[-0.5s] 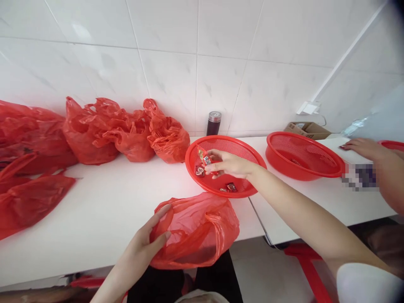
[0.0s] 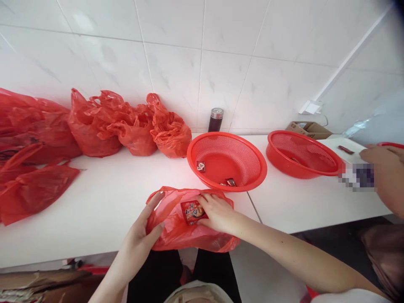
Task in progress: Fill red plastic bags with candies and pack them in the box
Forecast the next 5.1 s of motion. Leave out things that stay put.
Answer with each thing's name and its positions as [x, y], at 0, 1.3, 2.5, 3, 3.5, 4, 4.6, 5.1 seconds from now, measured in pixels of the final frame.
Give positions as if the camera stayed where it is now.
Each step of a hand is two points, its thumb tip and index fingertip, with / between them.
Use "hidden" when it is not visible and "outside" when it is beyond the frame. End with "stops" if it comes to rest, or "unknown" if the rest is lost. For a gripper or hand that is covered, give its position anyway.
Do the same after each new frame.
red plastic bag: [191, 222] hidden [187, 220] [184, 224] [164, 236] [142, 235] [154, 243] [135, 228]
small red and white wrapped candies: [201, 167] [214, 175] [214, 156] hidden hidden hidden hidden hidden
right hand: [199, 225]/[195, 200] [217, 181]/[210, 173] [215, 164]/[211, 156] unknown

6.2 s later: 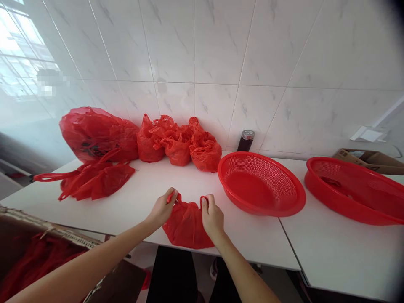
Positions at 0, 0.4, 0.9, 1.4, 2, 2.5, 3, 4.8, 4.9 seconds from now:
red plastic bag: [187, 224] [190, 223] [190, 219] [186, 214] [187, 214] [133, 187] [127, 181] [124, 178] [124, 178]
red plastic basket: [359, 190] [359, 190] [359, 190] [359, 190] [359, 190] [359, 190] [359, 190] [244, 190] [243, 191]
left hand: [177, 193]/[179, 201] [178, 199]/[180, 203] [178, 206]/[175, 201] [161, 202]/[159, 212] [187, 200]/[188, 200] [137, 171]/[133, 176] [140, 167]/[139, 158] unknown
right hand: [206, 200]/[204, 204] [211, 198]/[211, 201] [212, 199]/[212, 202] [215, 196]/[214, 199] [219, 194]/[216, 195] [214, 195]/[214, 197] [213, 193]/[211, 194] [289, 218]/[289, 210] [278, 219]/[279, 212]

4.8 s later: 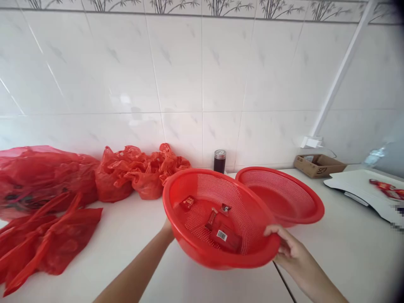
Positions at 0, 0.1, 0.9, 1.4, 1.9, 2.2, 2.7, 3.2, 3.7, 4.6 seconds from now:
red plastic bag: hidden hidden hidden [175, 167] [175, 150] [177, 144] [182, 221] [172, 298] [183, 274] [202, 277]
red plastic basket: [221, 219] [221, 220] [257, 204] stops
right hand: [266, 249]/[265, 238] [258, 251]/[257, 241] [216, 231]/[216, 230] [175, 167]/[176, 160] [177, 138]/[175, 139] [181, 120]/[178, 122] [180, 195]/[177, 187] [194, 276]/[196, 278] [201, 271]/[192, 268] [226, 264]/[223, 253]

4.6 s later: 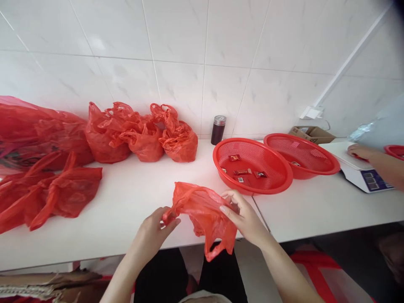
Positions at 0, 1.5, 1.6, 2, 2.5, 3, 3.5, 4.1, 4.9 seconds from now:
red plastic bag: [203, 215] [201, 215] [198, 214] [195, 203] [203, 210] [202, 211] [194, 207] [176, 206] hidden
small red picture-printed candy packet: [223, 170] hidden hidden [202, 197] [198, 214] [198, 214] hidden hidden hidden
red candy packet with barcode: [244, 179] [244, 179] [244, 179] [244, 179] [240, 178] [240, 171] [196, 200] [192, 204] [193, 206]
left hand: [177, 218]/[174, 218] [167, 214]/[153, 197] [166, 213]/[152, 197] [177, 205]/[160, 189] [178, 210]/[155, 191] [176, 210]/[155, 192] [182, 208]/[153, 188] [164, 212]/[120, 187] unknown

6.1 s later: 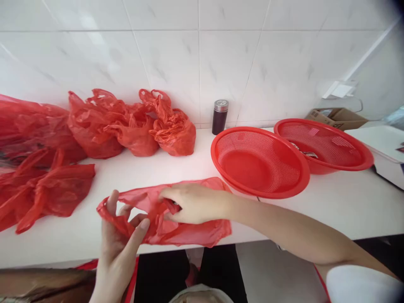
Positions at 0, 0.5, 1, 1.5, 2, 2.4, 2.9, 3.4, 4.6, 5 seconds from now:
red plastic bag: [174, 215] [158, 218] [147, 191] [128, 227] [130, 214] [153, 222] [146, 237] [146, 224] [146, 208] [160, 199]
small red square candy packet: [172, 205] [148, 226] hidden hidden hidden hidden hidden hidden hidden hidden
left hand: [149, 215]/[116, 190] [107, 218]/[96, 194] [52, 111]/[87, 101] [153, 152]/[152, 172] [134, 190]/[146, 195] [134, 191]/[150, 177] [135, 206]/[144, 199] [88, 217]/[114, 211] [117, 197]/[126, 200] [142, 184]/[147, 186]
right hand: [165, 227]/[161, 210] [219, 222]/[220, 218] [217, 101]/[207, 95] [118, 136]/[109, 105] [137, 176]/[132, 162] [142, 176]/[135, 182] [139, 202]/[154, 197] [201, 173]/[201, 172] [168, 178]/[167, 181] [187, 168]/[184, 171]

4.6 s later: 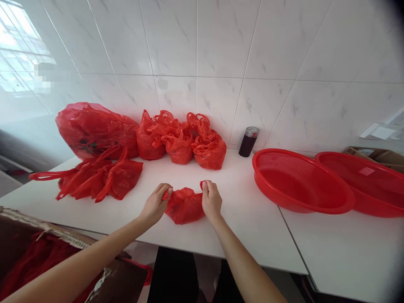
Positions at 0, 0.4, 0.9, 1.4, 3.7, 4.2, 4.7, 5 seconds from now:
red plastic bag: [186, 205] [195, 201] [204, 199] [203, 190] [143, 180] stops
red plastic basket: [366, 182] [366, 182] [366, 182] [366, 182] [366, 182] [379, 183] outside outside
left hand: [170, 190]/[173, 194] [182, 185]/[184, 188] [194, 189]/[191, 186] [182, 187]/[179, 187] unknown
right hand: [206, 184]/[202, 187] [220, 179]/[215, 182] [224, 183]/[223, 187] [235, 179]/[231, 182] [352, 202]/[342, 197] [365, 196]/[378, 202] outside outside

